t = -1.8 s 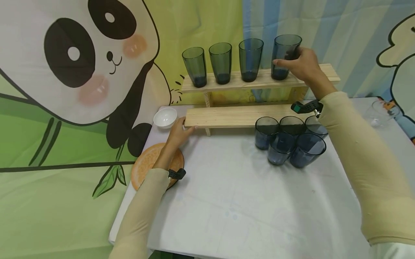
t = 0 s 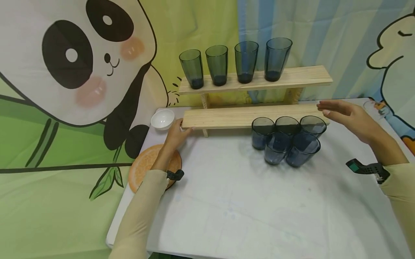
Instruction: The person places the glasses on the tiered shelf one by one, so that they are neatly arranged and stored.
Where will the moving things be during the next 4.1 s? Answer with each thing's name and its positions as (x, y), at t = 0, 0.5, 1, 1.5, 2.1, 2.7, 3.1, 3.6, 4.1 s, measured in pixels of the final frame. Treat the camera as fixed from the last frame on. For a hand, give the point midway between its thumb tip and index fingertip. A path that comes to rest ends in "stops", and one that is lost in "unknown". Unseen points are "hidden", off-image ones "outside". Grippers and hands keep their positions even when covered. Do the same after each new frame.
right hand: (322, 107) (320, 125) (312, 130) (316, 131) (312, 137) stops

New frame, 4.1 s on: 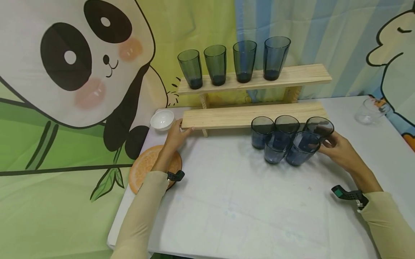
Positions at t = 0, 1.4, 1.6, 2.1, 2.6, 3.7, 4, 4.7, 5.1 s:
dark blue drinking glass: (316, 131) (334, 112) (336, 102) (334, 75) (324, 56) (311, 55) stops
right hand: (313, 136) (332, 114) (334, 104) (332, 77) (319, 60) (309, 56) (309, 56) (324, 74) (320, 112)

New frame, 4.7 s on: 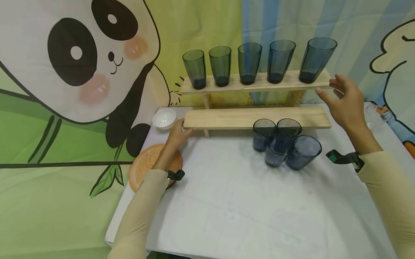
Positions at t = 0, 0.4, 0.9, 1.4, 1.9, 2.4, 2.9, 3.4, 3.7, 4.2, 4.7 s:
dark blue drinking glass: (303, 152) (303, 152) (303, 152) (304, 152) (304, 152) (304, 152) (308, 151) (322, 135) (326, 121) (297, 100) (258, 92)
right hand: (329, 78) (323, 117) (309, 147) (302, 153) (301, 154) (302, 154) (306, 154) (320, 137) (323, 123) (294, 100) (256, 92)

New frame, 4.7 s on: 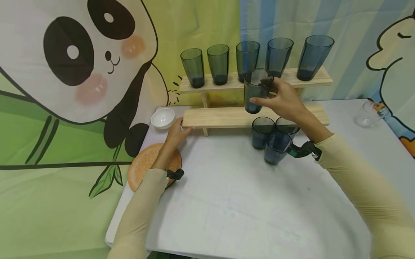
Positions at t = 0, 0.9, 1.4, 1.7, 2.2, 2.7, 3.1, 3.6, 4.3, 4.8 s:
dark blue drinking glass: (257, 91) (209, 96) (201, 98) (198, 102) (195, 105) stops
right hand: (254, 91) (209, 93) (199, 97) (194, 101) (194, 102) (193, 103) (198, 109) (215, 114) (285, 112) (292, 122)

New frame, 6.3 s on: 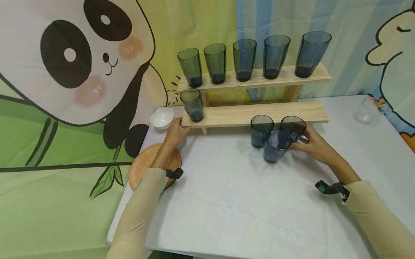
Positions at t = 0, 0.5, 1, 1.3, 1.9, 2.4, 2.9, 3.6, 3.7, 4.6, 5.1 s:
dark blue drinking glass: (291, 130) (290, 130) (290, 130) (295, 125) (296, 100) (274, 90) (251, 90) (228, 95) (225, 97) (214, 101) (215, 102)
right hand: (289, 134) (290, 134) (291, 134) (294, 128) (293, 101) (271, 92) (250, 90) (228, 93) (225, 94) (215, 98) (215, 98)

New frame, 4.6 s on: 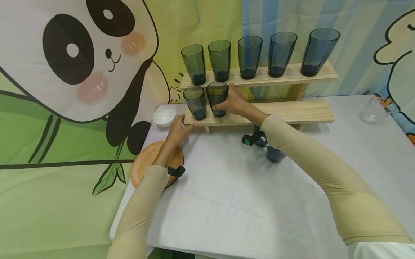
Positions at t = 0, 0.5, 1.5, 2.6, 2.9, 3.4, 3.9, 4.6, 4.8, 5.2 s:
dark blue drinking glass: (275, 153) (275, 153) (275, 153) (275, 153) (287, 148) (286, 147) (286, 148) (293, 149) (298, 145) (311, 127)
right hand: (218, 96) (219, 96) (243, 86) (290, 135) (282, 146) (279, 147) (279, 148) (285, 147) (289, 143) (299, 125)

